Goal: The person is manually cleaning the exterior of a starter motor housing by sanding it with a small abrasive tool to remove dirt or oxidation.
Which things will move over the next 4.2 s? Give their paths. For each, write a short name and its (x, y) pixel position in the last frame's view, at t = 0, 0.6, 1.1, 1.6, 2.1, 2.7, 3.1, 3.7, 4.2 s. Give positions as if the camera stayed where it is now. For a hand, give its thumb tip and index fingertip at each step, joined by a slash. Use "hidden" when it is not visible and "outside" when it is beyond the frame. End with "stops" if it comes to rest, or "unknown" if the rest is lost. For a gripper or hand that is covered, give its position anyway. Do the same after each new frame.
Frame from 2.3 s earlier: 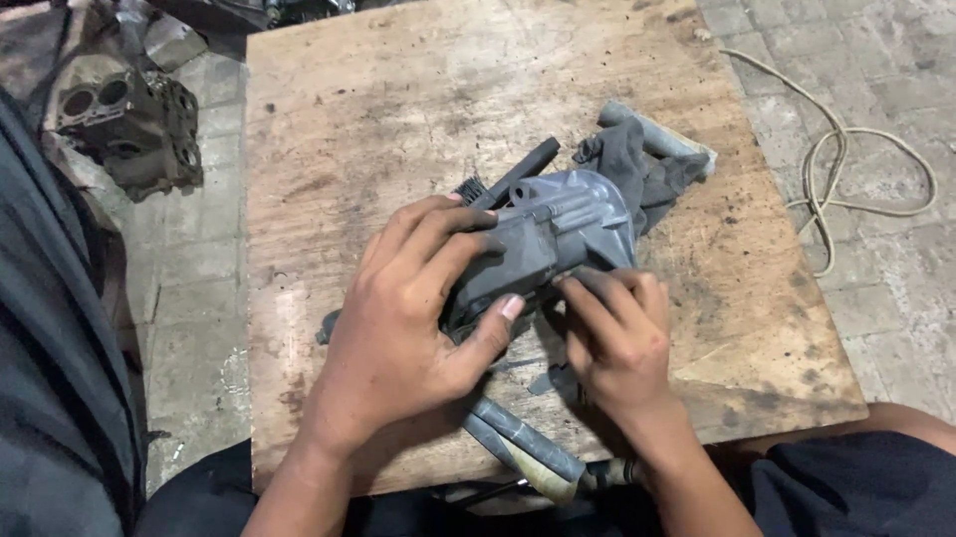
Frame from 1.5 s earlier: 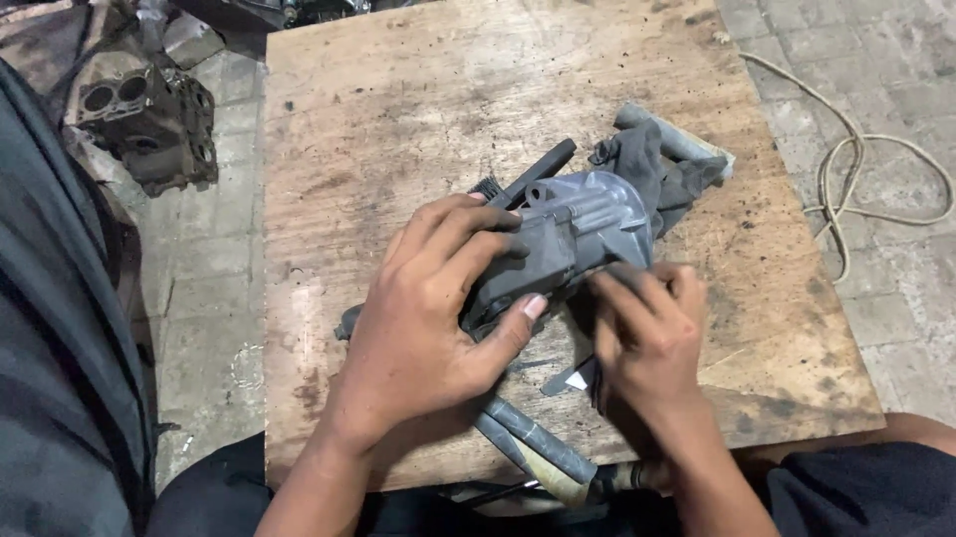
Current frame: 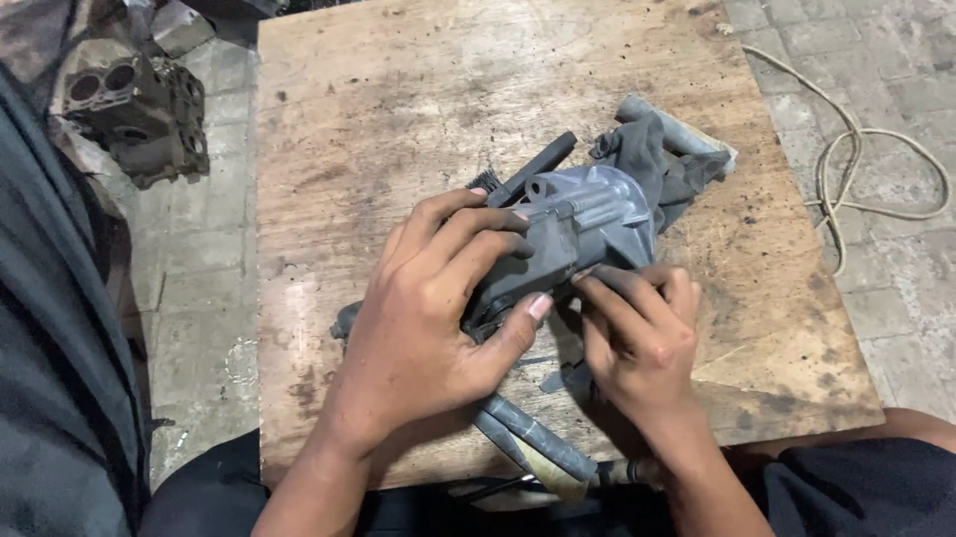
grey metal starter motor: (515, 272) (510, 273) (501, 269) (481, 267) (469, 264) (454, 258) (450, 256) (448, 252) (437, 251)
small dark sandpaper piece: (578, 277) (575, 281) (592, 270) (593, 272) (569, 274) (542, 278) (534, 290) (563, 292) (563, 296)
left hand: (536, 308)/(523, 258) (521, 304)/(512, 246) (482, 283)/(472, 212) (429, 256)/(427, 199) (415, 238)/(415, 194) (402, 227)/(404, 185) (396, 226)/(399, 183) (383, 221)/(387, 187) (383, 217)/(384, 185)
right hand: (594, 299)/(584, 274) (585, 303)/(577, 276) (596, 289)/(591, 272) (594, 303)/(594, 285) (565, 291)/(562, 283) (546, 297)/(539, 290) (543, 304)/(537, 298) (561, 294)/(558, 289) (561, 296)/(558, 291)

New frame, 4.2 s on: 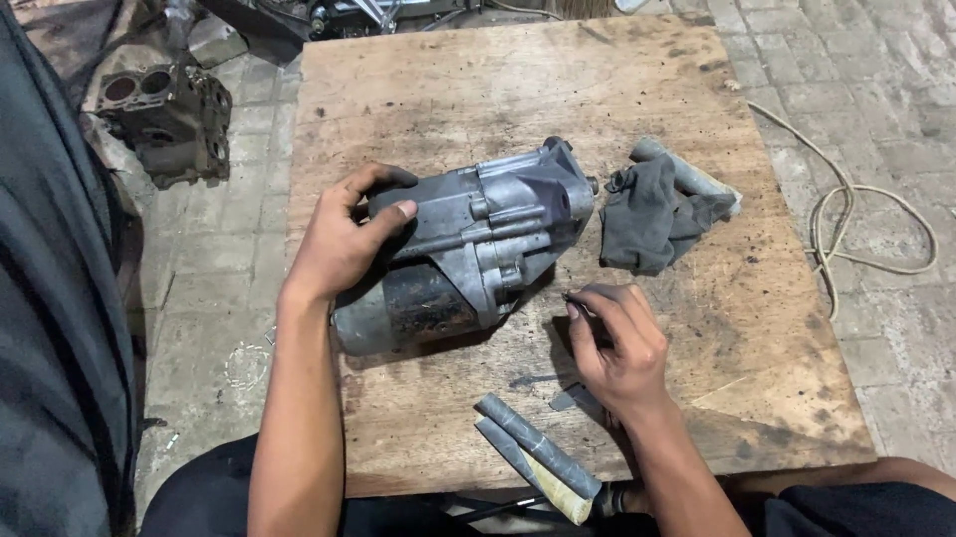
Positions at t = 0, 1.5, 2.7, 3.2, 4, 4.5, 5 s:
small dark sandpaper piece: (574, 300) (585, 280) (523, 243) (557, 237) (520, 242) (567, 226) (511, 247)
left hand: (409, 214)/(412, 185) (484, 200)/(439, 183) (486, 193)/(438, 171) stops
right hand: (572, 300)/(569, 294) (576, 283)/(582, 268) (536, 255)/(530, 241) (550, 243)/(549, 235) (529, 250)/(523, 242) (570, 239)/(561, 232) (525, 250)/(517, 239)

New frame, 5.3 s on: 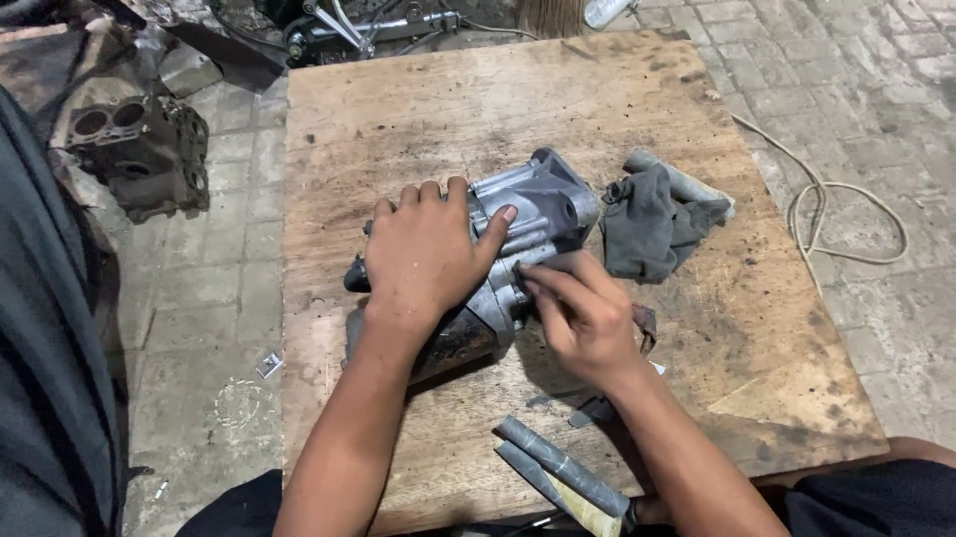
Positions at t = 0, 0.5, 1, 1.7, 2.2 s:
small dark sandpaper piece: (520, 273) (574, 247) (532, 259) (534, 258) (569, 252)
right hand: (538, 272)/(530, 265) (570, 259)/(567, 250) (549, 270)/(537, 258) (549, 268)/(538, 255) (570, 264)/(563, 246)

